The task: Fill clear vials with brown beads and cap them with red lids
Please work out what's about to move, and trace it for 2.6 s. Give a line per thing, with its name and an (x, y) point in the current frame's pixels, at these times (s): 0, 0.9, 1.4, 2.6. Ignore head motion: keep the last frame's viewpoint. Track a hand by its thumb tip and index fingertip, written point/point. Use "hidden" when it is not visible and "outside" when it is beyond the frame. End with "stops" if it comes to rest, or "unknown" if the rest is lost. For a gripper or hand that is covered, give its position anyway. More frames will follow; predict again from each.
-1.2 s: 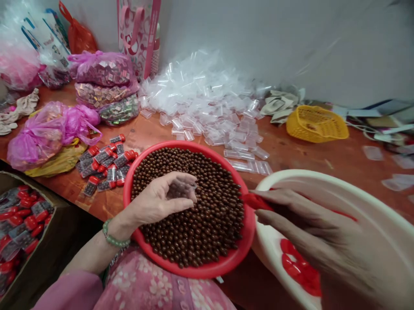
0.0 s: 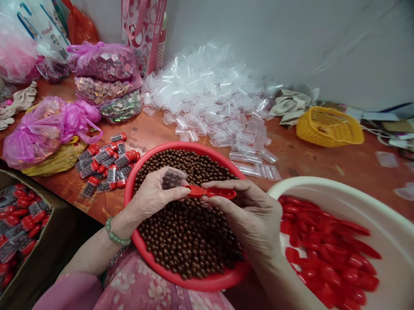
red plastic lid: (210, 192) (185, 189) (199, 160) (179, 175)
left hand: (193, 191)/(186, 179) (191, 191)/(184, 180) (175, 165)/(193, 176) (195, 188)/(187, 190)
right hand: (205, 196)/(213, 187) (192, 195)/(178, 179) (198, 161)/(197, 156) (172, 195)/(178, 168)

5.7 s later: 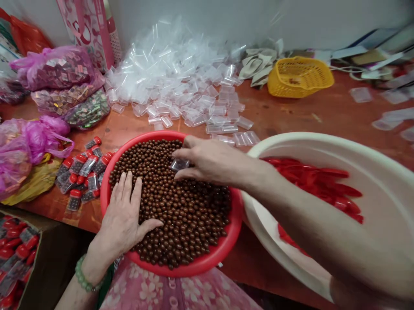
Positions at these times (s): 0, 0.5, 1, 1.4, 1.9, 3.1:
clear plastic vial: (180, 164) (172, 174) (162, 186) (144, 184) (139, 187) (139, 186)
left hand: (160, 220)/(141, 179) (159, 198)/(151, 164) (165, 195)/(166, 178) (153, 188)/(153, 181) (152, 199)/(150, 184) (149, 197)/(151, 183)
right hand: (178, 174)/(177, 158) (153, 191)/(162, 177) (156, 184)/(152, 183) (162, 180)/(158, 177) (150, 197)/(142, 184) (145, 192)/(142, 185)

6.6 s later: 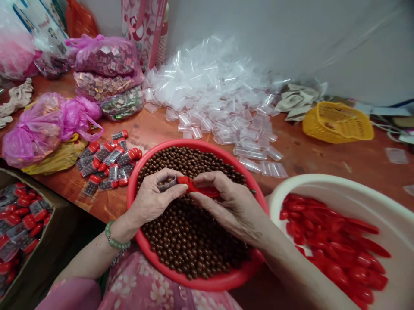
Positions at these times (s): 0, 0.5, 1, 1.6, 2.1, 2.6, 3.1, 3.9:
clear plastic vial: (167, 183) (167, 183) (161, 181) (160, 184) (167, 191) (167, 189) (171, 193) (171, 187)
red plastic lid: (196, 187) (199, 186) (194, 182) (179, 183) (168, 183) (173, 180) (176, 185) (172, 180)
left hand: (190, 187)/(185, 184) (188, 185)/(186, 181) (183, 183)/(179, 181) (186, 186)/(183, 179) (196, 198)/(183, 201) (194, 199)/(182, 201) (195, 207)/(182, 211) (198, 202)/(196, 196)
right hand: (193, 192)/(193, 185) (189, 189)/(194, 180) (191, 187)/(191, 178) (186, 189)/(174, 180) (172, 187)/(161, 180) (175, 186)/(168, 179) (178, 192)/(172, 190) (167, 200)/(169, 172)

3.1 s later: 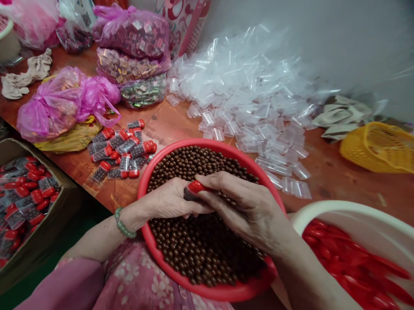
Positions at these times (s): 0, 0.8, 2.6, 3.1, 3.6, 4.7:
clear plastic vial: (190, 194) (191, 187) (162, 180) hidden hidden hidden
red plastic lid: (197, 186) (194, 180) (161, 169) hidden hidden hidden
left hand: (214, 213)/(198, 214) (227, 210)/(219, 202) unknown
right hand: (200, 194)/(194, 190) (184, 200)/(193, 171) (175, 181)/(175, 149) (279, 167)/(279, 166) unknown

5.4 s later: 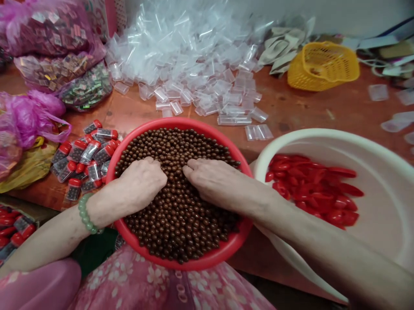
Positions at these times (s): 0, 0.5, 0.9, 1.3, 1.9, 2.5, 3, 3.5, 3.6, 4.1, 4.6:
clear plastic vial: (156, 172) (163, 177) (161, 176) (160, 178) (160, 186) (153, 186) (148, 194) (161, 209) (161, 211) (200, 228) (182, 228)
clear plastic vial: (189, 172) (181, 172) (182, 172) (180, 174) hidden hidden (175, 175) stops
red plastic lid: hidden hidden hidden hidden hidden hidden hidden hidden (290, 201) (256, 247) (219, 225)
left hand: (154, 182)/(154, 184) (164, 185)/(166, 177) (174, 191)/(171, 174) (174, 193)/(173, 175) (166, 201)/(179, 186) (163, 206)/(170, 187) (146, 216)/(167, 182) (171, 224)/(175, 193) (175, 226)/(175, 194) (242, 251)/(227, 229) (225, 236)/(205, 220)
right hand: (198, 178)/(189, 183) (185, 179)/(174, 167) (183, 180)/(176, 167) (179, 181)/(174, 172) (178, 196)/(167, 179) (166, 196)/(180, 193) unknown

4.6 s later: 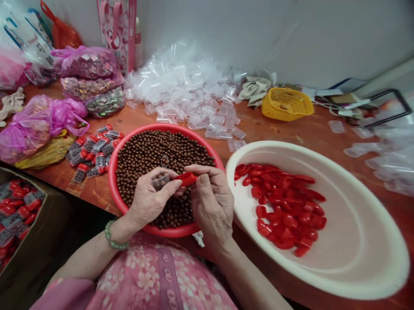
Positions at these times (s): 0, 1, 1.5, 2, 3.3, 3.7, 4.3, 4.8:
clear plastic vial: (161, 181) (156, 181) (146, 179) (143, 176) hidden (95, 148) stops
clear plastic vial: (165, 161) (165, 161) (165, 161) (165, 161) (165, 161) (165, 161) (157, 160) (152, 154)
red plastic lid: (186, 179) (179, 164) (155, 174) (151, 170) (130, 163) (119, 155) (105, 146) (105, 146)
left hand: (187, 181)/(178, 179) (179, 188)/(175, 188) (173, 192)/(162, 195) (170, 185)/(162, 192) unknown
right hand: (199, 177)/(192, 172) (182, 169)/(176, 154) (160, 176)/(148, 166) (146, 198)/(149, 168) (139, 172)/(126, 143) (169, 167)/(169, 152) (160, 164)/(156, 153) (159, 160)/(158, 151)

